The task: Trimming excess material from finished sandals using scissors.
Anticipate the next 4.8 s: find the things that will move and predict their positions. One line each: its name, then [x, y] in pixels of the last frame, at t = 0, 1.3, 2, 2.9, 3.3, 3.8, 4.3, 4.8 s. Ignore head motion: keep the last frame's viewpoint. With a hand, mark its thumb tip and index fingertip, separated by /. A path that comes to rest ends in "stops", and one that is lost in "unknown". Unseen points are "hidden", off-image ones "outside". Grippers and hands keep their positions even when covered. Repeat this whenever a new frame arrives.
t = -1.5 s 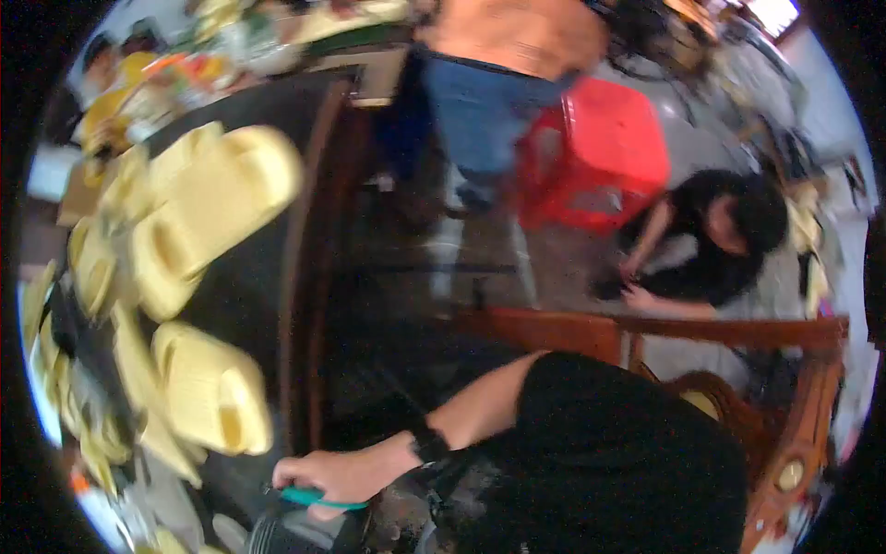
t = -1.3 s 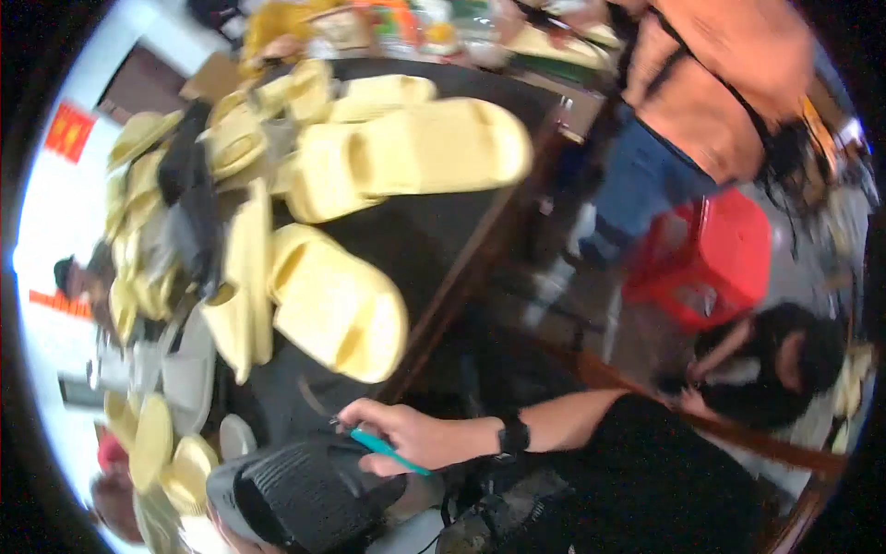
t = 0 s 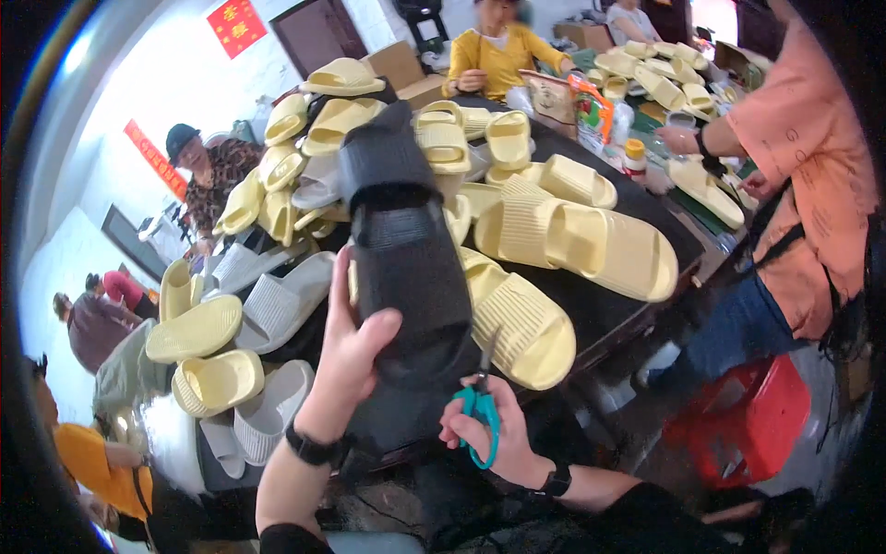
teal-handled scissors: [479, 399] [346, 351] [355, 338] [353, 338] [362, 317] [357, 299] [354, 311] [350, 315]
pair of black sandals: [411, 288] [454, 191] stops
yellow ribbed sandal: [194, 330] [194, 330] [197, 328] [151, 272] [144, 254] [182, 367] [227, 355] [253, 413]
yellow ribbed sandal: [179, 288] [179, 288] [179, 288] [184, 253] [232, 236] [277, 322] [344, 384] [309, 352]
left hand: [397, 314]/[352, 248] [212, 359]/[195, 321] [241, 346]/[215, 288] [113, 234]/[124, 223] [60, 220]/[96, 193] [66, 349]/[84, 308] [114, 349]/[140, 311] [169, 398]/[198, 365]
right hand: [453, 416]/[464, 382] [331, 396]/[320, 336] [342, 357]/[348, 334] [342, 357]/[343, 331] [340, 344]/[345, 304] [328, 325]/[350, 275] [331, 332]/[345, 301] [330, 337]/[341, 306]

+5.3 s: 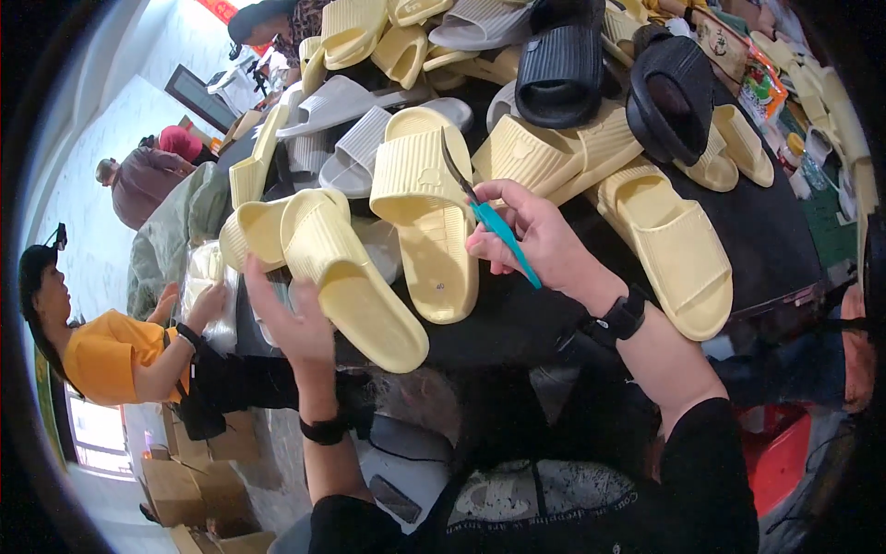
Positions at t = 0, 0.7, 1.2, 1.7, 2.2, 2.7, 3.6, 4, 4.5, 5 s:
teal-handled scissors: [486, 215] [447, 303] [429, 287] [432, 263] [457, 238] [448, 152] [462, 125] [429, 152] [425, 198] [406, 215]
yellow ribbed sandal: [350, 281] [350, 281] [350, 281] [350, 281] [350, 281] [350, 281] [355, 274] [361, 274] [370, 274] [345, 267]
yellow ribbed sandal: [426, 215] [426, 215] [426, 215] [426, 215] [426, 215] [426, 215] [426, 215] [428, 246] [450, 293] [430, 310]
left hand: [300, 277]/[260, 255] [380, 265]/[376, 265] [379, 267]/[375, 271] [353, 273]/[353, 276] [379, 417]/[383, 408] [383, 423]/[386, 407] [417, 309]/[379, 275] [411, 281]/[377, 262] [427, 283]/[392, 266] [393, 306]/[370, 293]
right hand: [471, 240]/[469, 196] [427, 329]/[436, 309] [407, 307]/[418, 296] [419, 283]/[419, 265] [450, 261]/[447, 235] [444, 174]/[440, 127] [447, 135]/[465, 101] [424, 172]/[428, 133] [428, 212]/[422, 179] [410, 226]/[400, 188]

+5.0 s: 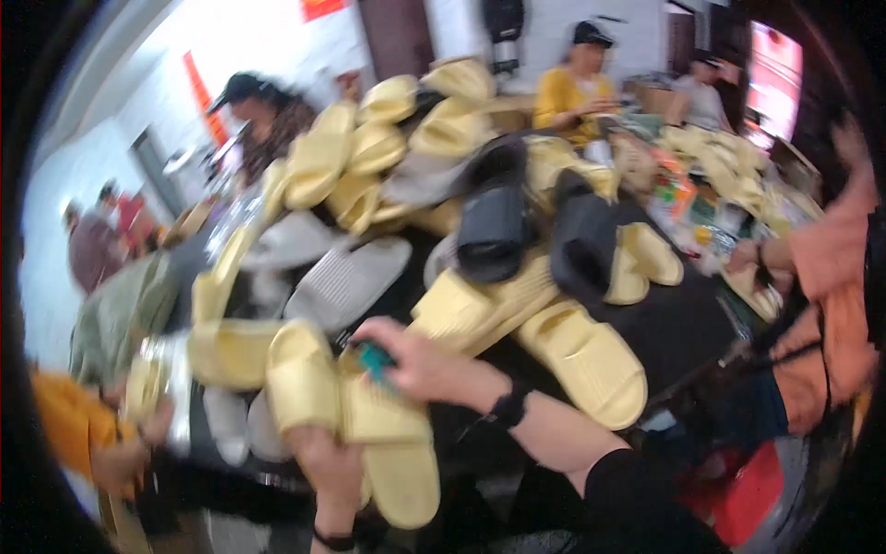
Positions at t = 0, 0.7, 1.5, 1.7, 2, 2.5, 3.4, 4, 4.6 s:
teal-handled scissors: [370, 357] [359, 362] [374, 396] [378, 404] [383, 405] [373, 386] [395, 336] [394, 335] [387, 336]
yellow ribbed sandal: [307, 395] [265, 350] [258, 436] [259, 438] [278, 432] [289, 431] [321, 407] [347, 405] [338, 403]
yellow ribbed sandal: [392, 436] [382, 409] [326, 442] [330, 445] [349, 448] [359, 456] [382, 456] [401, 459] [397, 451]
left hand: [354, 432]/[333, 419] [333, 448]/[320, 449] [284, 459]/[275, 441] [286, 464]/[277, 447] [309, 470]/[302, 455] [320, 476]/[317, 463] [346, 458]/[351, 441] [357, 453]/[330, 417] [349, 454]/[346, 439]
right hand: [373, 367]/[364, 335] [363, 377]/[359, 342] [388, 423]/[375, 386] [392, 426]/[378, 392] [395, 422]/[377, 391] [385, 405]/[367, 374] [379, 354]/[390, 316] [386, 349]/[393, 320] [377, 351]/[385, 321]

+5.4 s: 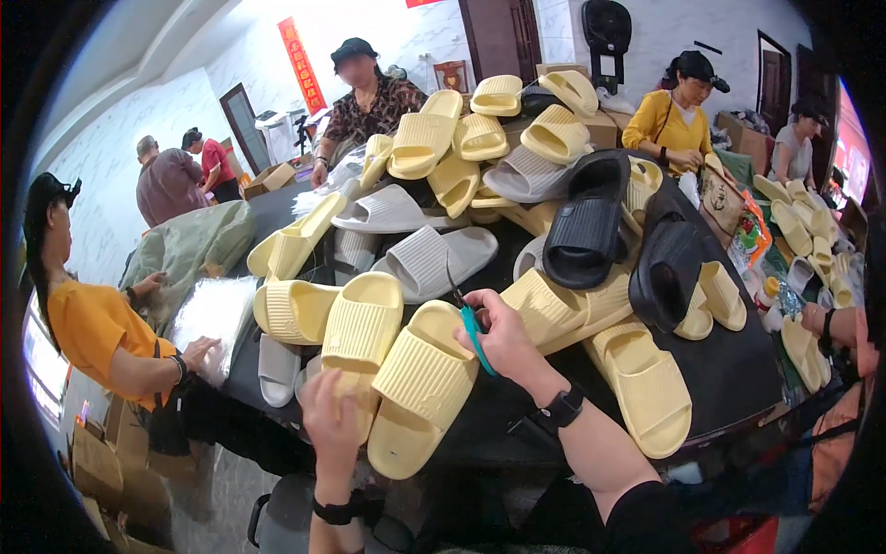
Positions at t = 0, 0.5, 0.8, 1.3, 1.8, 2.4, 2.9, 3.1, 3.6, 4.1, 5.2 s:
teal-handled scissors: [467, 316] [471, 312] [472, 309] [521, 281] [500, 300] [477, 321] [467, 328] [472, 332] [484, 318] [471, 326] [451, 321]
yellow ribbed sandal: [359, 353] [362, 372] [360, 396] [297, 378] [298, 368] [282, 373] [289, 371] [294, 373] [313, 363] [322, 395] [325, 323]
yellow ribbed sandal: [422, 388] [435, 393] [444, 398] [418, 331] [395, 334] [374, 340] [371, 342] [375, 342] [383, 330] [379, 352] [383, 265]
left hand: [352, 395]/[339, 372] [336, 401]/[319, 374] [341, 435]/[349, 413] [319, 423]/[298, 396] [344, 406]/[312, 388] [329, 403]/[292, 391] [348, 405]/[305, 390] [355, 402]/[307, 387] [307, 398]/[306, 380] [248, 413]/[252, 394] [268, 368]/[277, 344]
right hand: [455, 330]/[465, 301] [459, 326]/[468, 299] [460, 325]/[468, 293] [502, 287]/[515, 269] [484, 300]/[497, 285] [455, 330]/[465, 311] [441, 333]/[452, 319] [443, 336]/[453, 325] [460, 320]/[465, 308] [447, 331]/[457, 315] [430, 332]/[440, 308]

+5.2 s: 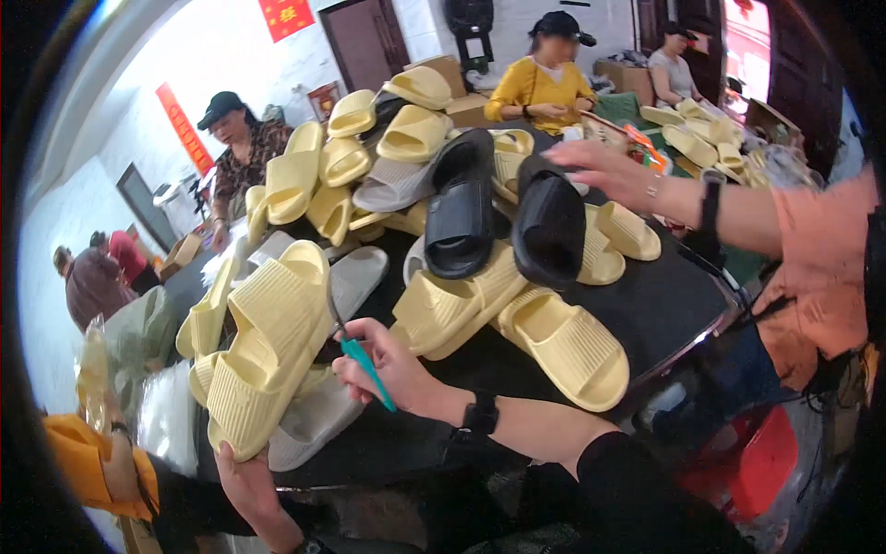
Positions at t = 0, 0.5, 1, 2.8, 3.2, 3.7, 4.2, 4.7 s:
teal-handled scissors: [353, 349] [433, 352] [463, 345] [484, 342] [478, 340] [481, 351] [623, 349] outside
yellow ribbed sandal: [252, 385] [338, 281] [439, 233] [537, 251] stops
yellow ribbed sandal: [281, 316] [387, 229] [487, 174] [605, 274] stops
left hand: [221, 442]/[222, 418] [304, 323]/[299, 302] [395, 267]/[390, 266] [372, 300]/[358, 234] [416, 501]/[365, 254] [360, 550]/[288, 308] outside/[170, 367] [149, 545]/[98, 416]
right hand: [337, 366]/[339, 340] [417, 373]/[413, 346] [446, 360]/[446, 330] [470, 350]/[471, 324] [461, 350]/[463, 327] [460, 343]/[462, 322] [679, 368]/[583, 297] unknown

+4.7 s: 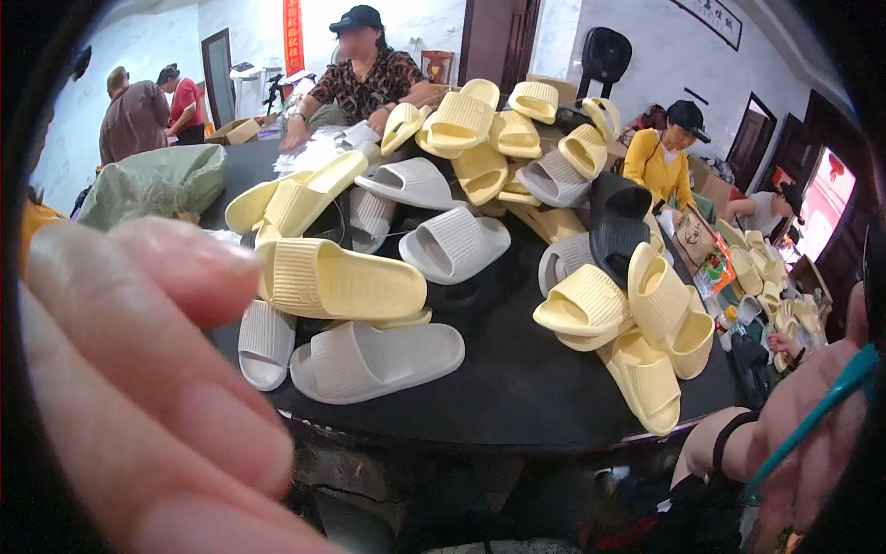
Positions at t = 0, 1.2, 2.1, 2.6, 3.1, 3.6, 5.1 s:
teal-handled scissors: [824, 409] [819, 394] [590, 281] [584, 280] [534, 307] [531, 313] [529, 315]
yellow ribbed sandal: [461, 118] [461, 118] [461, 118] [461, 118] [461, 118] [461, 118] [496, 219]
yellow ribbed sandal: [403, 126] [403, 126] [403, 126] [403, 126] [403, 126] [403, 126] [441, 179]
left hand: outside/[233, 217] [209, 512]/[155, 391] [573, 432]/[579, 405] [559, 390]/[554, 368] [466, 233]/[466, 236] [435, 155]/[425, 158] [451, 224]/[454, 194]

